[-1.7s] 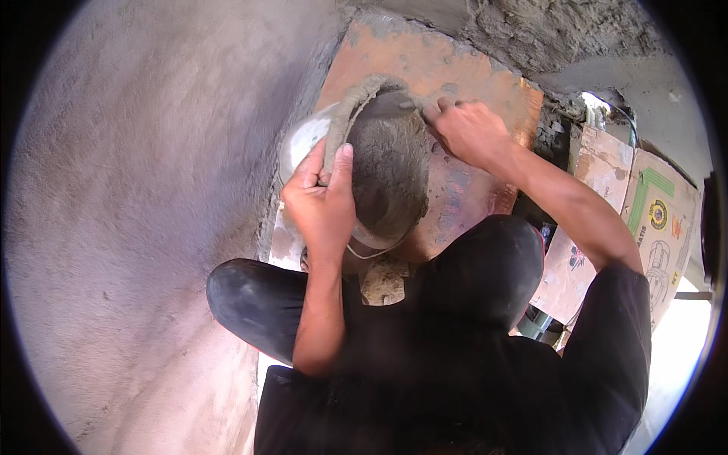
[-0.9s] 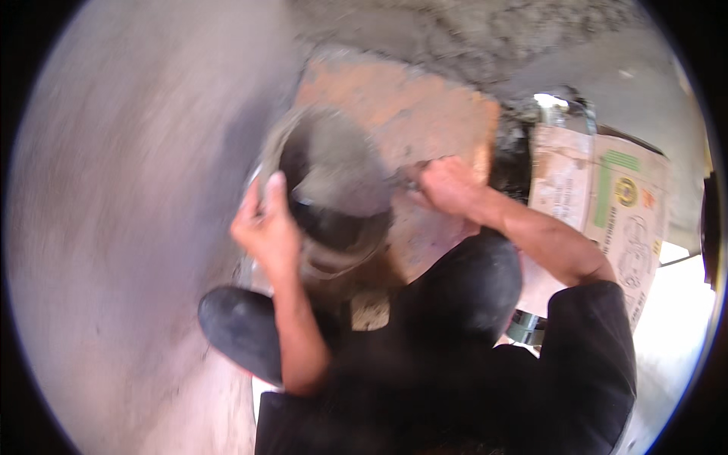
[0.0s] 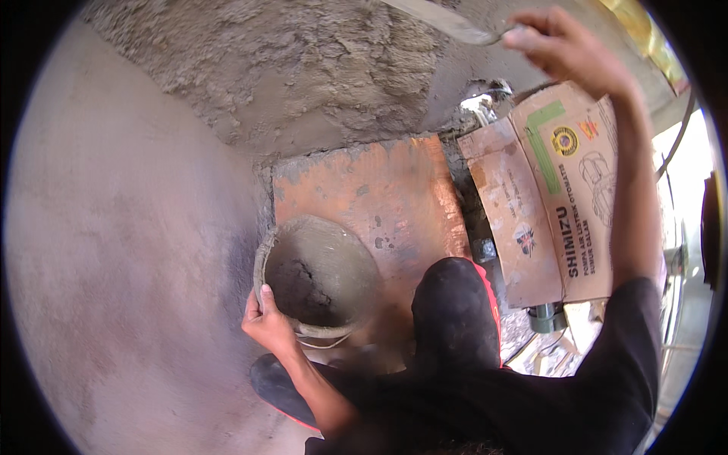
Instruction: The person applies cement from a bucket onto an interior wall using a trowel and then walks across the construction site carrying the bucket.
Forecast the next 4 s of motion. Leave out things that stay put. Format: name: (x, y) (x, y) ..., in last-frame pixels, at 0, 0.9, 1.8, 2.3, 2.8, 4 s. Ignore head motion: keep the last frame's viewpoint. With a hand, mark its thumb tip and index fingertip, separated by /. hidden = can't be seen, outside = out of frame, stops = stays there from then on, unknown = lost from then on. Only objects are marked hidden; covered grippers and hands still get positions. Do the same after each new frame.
cement-coated bucket: (318, 279) (293, 288) (308, 283) (304, 284) (303, 287) (298, 289)
pointed trowel with wooden handle: (461, 30) (401, 95) (443, 46) (397, 119) (426, 109) (397, 164)
left hand: (264, 286)/(262, 283) (237, 310)/(245, 307) (248, 303)/(253, 298) (247, 304)/(250, 299) (247, 307)/(249, 302) (238, 311)/(246, 306)
right hand: (499, 44)/(498, 45) (384, 87)/(381, 96) (467, 74)/(478, 82) (421, 123)/(427, 116) (456, 111)/(460, 108) (388, 170)/(380, 176)

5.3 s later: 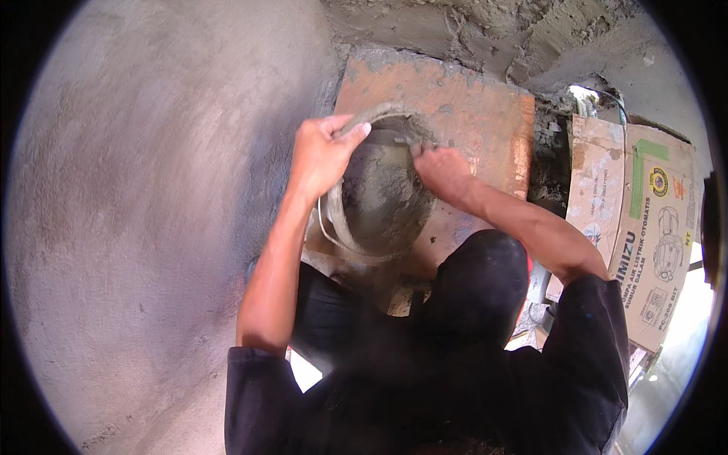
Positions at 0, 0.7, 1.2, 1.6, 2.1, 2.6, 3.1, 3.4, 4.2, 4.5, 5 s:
cement-coated bucket: (379, 184) (373, 180) (376, 175) (383, 178) (381, 182) (383, 174) (361, 158) (371, 157) (372, 162) (367, 164) (355, 165)
pointed trowel with wooden handle: (394, 139) (391, 143) (389, 148) (402, 168) (414, 136) (401, 203) (465, 191) (545, 87) (512, 17) (581, 38) (534, 12)
left hand: (360, 126)/(353, 121) (351, 129)/(348, 123) (355, 125)/(346, 120) (363, 123)/(351, 117) (368, 126)/(357, 120) (353, 124)/(339, 119) (313, 112)/(314, 113) (320, 107)/(322, 108) (317, 111)/(313, 112) (307, 117)/(304, 118) (292, 117)/(289, 119)
right hand: (428, 165)/(424, 154) (423, 169)/(422, 165) (422, 176)/(421, 173) (431, 188)/(435, 184) (454, 160)/(458, 158) (436, 217)/(440, 204) (512, 203)/(512, 185) (594, 108)/(611, 115) (515, 46)/(525, 49) (567, 55)/(568, 63) (520, 10)/(510, 16)

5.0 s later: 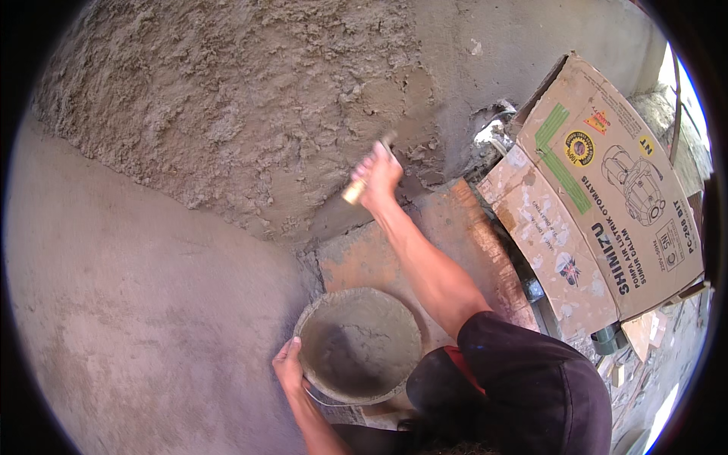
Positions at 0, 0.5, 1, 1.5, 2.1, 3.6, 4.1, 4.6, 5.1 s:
pointed trowel with wooden handle: (388, 132) (357, 125) (421, 150) (420, 164) (381, 158) (377, 362) (378, 31) (366, 122) (356, 106)
left hand: (295, 338)/(296, 337) (300, 340)/(299, 341) (300, 334)/(306, 331) (310, 324)/(313, 321) (309, 330)/(309, 329) (294, 342)/(296, 340) (294, 343)/(298, 341) (296, 341)/(301, 340) (298, 333)/(302, 332)
right hand: (378, 142)/(377, 155) (366, 151)/(379, 148) (445, 150)/(453, 141) (438, 156)/(443, 157) (409, 180)/(427, 165) (417, 342)/(409, 327) (404, 35)/(420, 49) (402, 130)/(410, 118) (390, 117)/(401, 107)

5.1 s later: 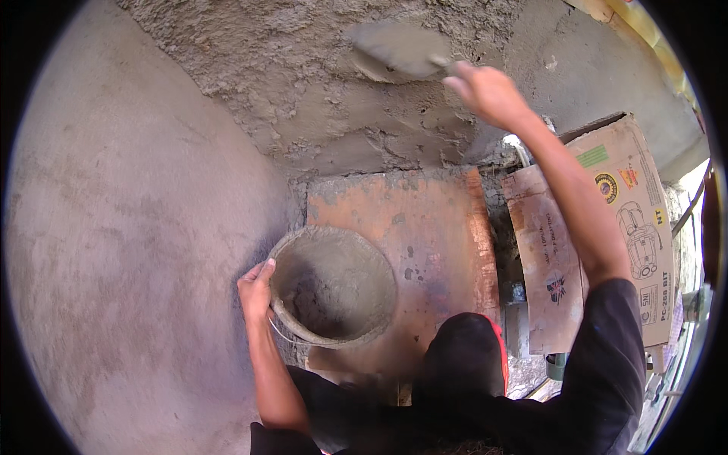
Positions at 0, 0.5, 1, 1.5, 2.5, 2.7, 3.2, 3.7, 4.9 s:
cement-coated bucket: (332, 286) (329, 288) (345, 297) (343, 308) (316, 284) (321, 292) stops
pointed trowel with wooden handle: (421, 56) (462, 52) (369, 246) (371, 285) (312, 348) (283, 161) (354, 99) (408, 97) (379, 81)
left hand: (271, 261)/(274, 261) (269, 263)/(272, 263) (312, 258)/(305, 255) (314, 279)/(309, 272) (260, 283)/(265, 282) (259, 280)/(265, 279) (262, 281)/(267, 281) stops
right hand: (450, 80)/(463, 77) (493, 76)/(505, 71) (395, 265)/(391, 253) (398, 297)/(403, 290) (354, 331)/(356, 306) (320, 164)/(335, 169) (381, 139)/(390, 126) (424, 126)/(437, 120) (387, 121)/(403, 121)

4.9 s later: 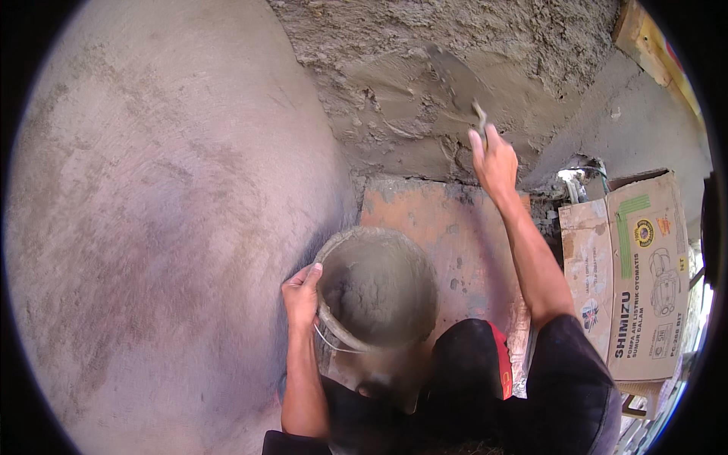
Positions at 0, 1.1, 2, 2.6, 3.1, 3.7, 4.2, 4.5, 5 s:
cement-coated bucket: (375, 290) (387, 300) (390, 304) (403, 307) (393, 313) (366, 296) (364, 301) stops
pointed trowel with wooden handle: (469, 96) (402, 98) (469, 195) (419, 270) (407, 336) (420, 331) (368, 50) (396, 101) (371, 144)
left hand: (318, 265)/(320, 265) (346, 273)/(346, 266) (342, 269)/(337, 266) (377, 281)/(371, 272) (358, 290)/(352, 282) (312, 296)/(314, 294) (314, 292)/(315, 290) (325, 292)/(325, 287) (321, 293)/(322, 289)
right hand: (471, 134)/(483, 138) (416, 128)/(426, 131) (489, 219)/(499, 214) (444, 286)/(445, 285) (442, 344)/(437, 331) (476, 305)/(461, 290) (405, 63)/(417, 69) (406, 137)/(410, 135) (384, 169)/(396, 166)

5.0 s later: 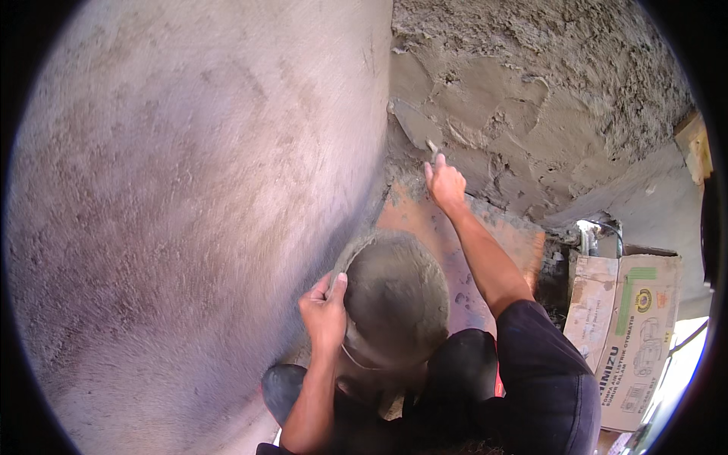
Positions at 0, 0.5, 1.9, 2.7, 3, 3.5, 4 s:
cement-coated bucket: (389, 299) (394, 301) (402, 303) (400, 303) (406, 311) (410, 320) (393, 308)
pointed trowel with wooden handle: (424, 135) (437, 117) (442, 144) (526, 156) (411, 274) (414, 310) (423, 323)
left hand: (342, 277)/(340, 272) (358, 270)/(353, 262) (368, 273)/(362, 268) (358, 270)/(350, 265) (375, 277)/(365, 267) (395, 292)/(386, 278) (345, 294)/(337, 287)
right hand: (429, 165)/(441, 166) (465, 139)/(471, 138) (450, 167)/(462, 163) (527, 202)/(531, 198) (439, 308)/(441, 304) (445, 331)/(442, 327) (461, 339)/(462, 329)

